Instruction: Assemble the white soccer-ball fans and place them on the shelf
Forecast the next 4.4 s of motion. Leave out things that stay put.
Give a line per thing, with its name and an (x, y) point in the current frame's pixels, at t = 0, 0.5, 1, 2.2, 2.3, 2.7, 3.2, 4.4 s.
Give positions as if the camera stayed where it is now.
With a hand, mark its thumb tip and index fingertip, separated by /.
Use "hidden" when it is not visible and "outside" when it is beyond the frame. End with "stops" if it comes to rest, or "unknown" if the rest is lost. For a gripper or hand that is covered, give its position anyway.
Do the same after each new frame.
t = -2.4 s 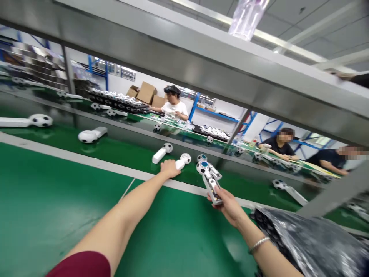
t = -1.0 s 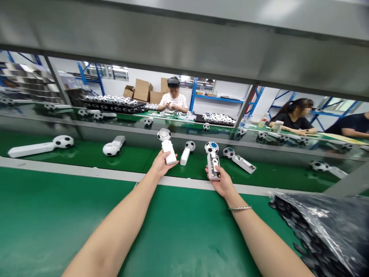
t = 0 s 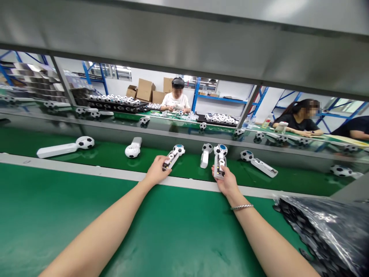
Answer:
white soccer-ball fan with blue center: (220, 160) (229, 159) (228, 159) (236, 171) (236, 170) (227, 172) stops
white soccer-ball fan with blue center: (174, 157) (189, 158) (200, 160) (222, 168) stops
white soccer-ball fan with lattice head: (134, 148) (134, 148) (134, 148) (134, 148) (134, 148) (182, 153) (184, 154) (190, 157)
left hand: (171, 170)/(170, 158) (178, 173)/(180, 162) (188, 173)/(189, 164) (179, 157)/(167, 147) (179, 158)/(168, 148) (182, 162)/(174, 151) (185, 163)/(180, 152) (188, 166)/(185, 154)
right hand: (221, 166)/(220, 165) (229, 163)/(227, 163) (230, 164)/(228, 164) (245, 190)/(235, 174) (244, 190)/(234, 173) (234, 192)/(225, 175) (235, 184)/(227, 175) (232, 190)/(225, 174)

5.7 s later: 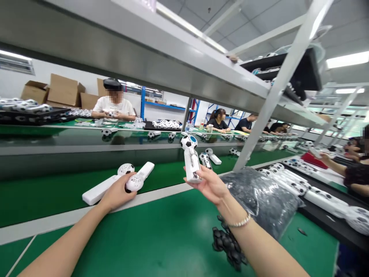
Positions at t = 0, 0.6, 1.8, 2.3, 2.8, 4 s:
white soccer-ball fan with blue center: (191, 158) (257, 182) (204, 207) (194, 201) (125, 171) (226, 203)
white soccer-ball fan with lattice head: (140, 177) (170, 246) outside stops
left hand: (134, 189)/(136, 173) outside/(171, 244) (213, 234)/(208, 210) (199, 215)/(196, 204) (131, 172)/(130, 173) (239, 250)/(220, 211)
right hand: (196, 171)/(192, 164) (262, 220)/(259, 185) (222, 251)/(216, 203) (213, 247)/(217, 204) (215, 217)/(214, 200) (232, 224)/(220, 204)

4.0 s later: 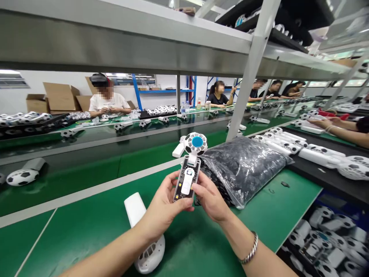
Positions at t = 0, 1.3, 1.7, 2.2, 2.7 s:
right hand: (193, 182)/(186, 169) (187, 190)/(186, 173) stops

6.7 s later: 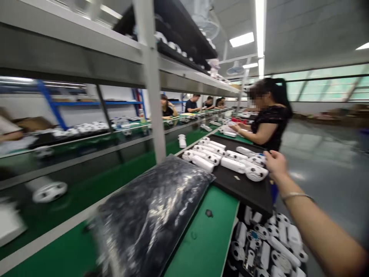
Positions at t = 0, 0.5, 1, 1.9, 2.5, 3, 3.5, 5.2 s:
right hand: (265, 152)/(267, 150) outside (92, 266)/(93, 265) outside outside outside outside outside

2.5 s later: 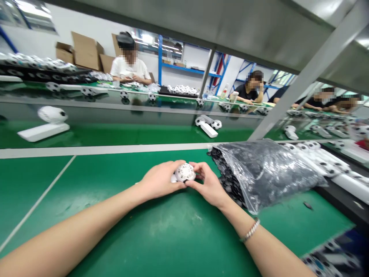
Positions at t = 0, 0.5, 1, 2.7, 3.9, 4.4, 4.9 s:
white soccer-ball fan with lattice head: (180, 174) (179, 179) (171, 174) (169, 174) (175, 171) (182, 173) (184, 173)
small black pentagon patch: (186, 182) (188, 184) (178, 182) (180, 182) (178, 182) hidden hidden
small black pentagon patch: hidden hidden (199, 174) (198, 174) (189, 184) hidden hidden
left hand: (188, 186)/(189, 165) (185, 190)/(186, 168) (175, 184)/(188, 164) (89, 185)/(89, 158) (192, 191)/(191, 169) (189, 195)/(192, 170) (181, 194)/(192, 171)
right hand: (189, 183)/(196, 174) (204, 189)/(205, 179) (204, 174)/(200, 173) (201, 176)/(200, 175) (191, 183)/(193, 171) (204, 182)/(204, 181) (200, 179)/(195, 177)

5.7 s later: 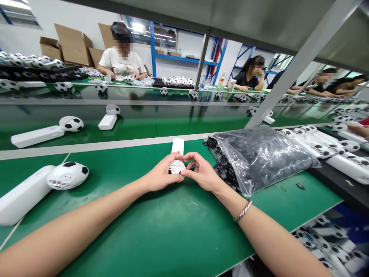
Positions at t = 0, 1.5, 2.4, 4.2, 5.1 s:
white soccer-ball fan with lattice head: (177, 159) (182, 166) (186, 148) (186, 120) (186, 120)
white soccer-ball fan with lattice head: (44, 189) (44, 189) (44, 189) (35, 167) (162, 167)
left hand: (182, 178)/(185, 160) (173, 180)/(181, 162) (180, 155)/(180, 142) (80, 138)/(73, 148) (178, 177)/(174, 151)
right hand: (181, 173)/(183, 160) (180, 176)/(179, 176) (186, 163)/(187, 161) (196, 168)/(194, 166) (190, 165)/(183, 161)

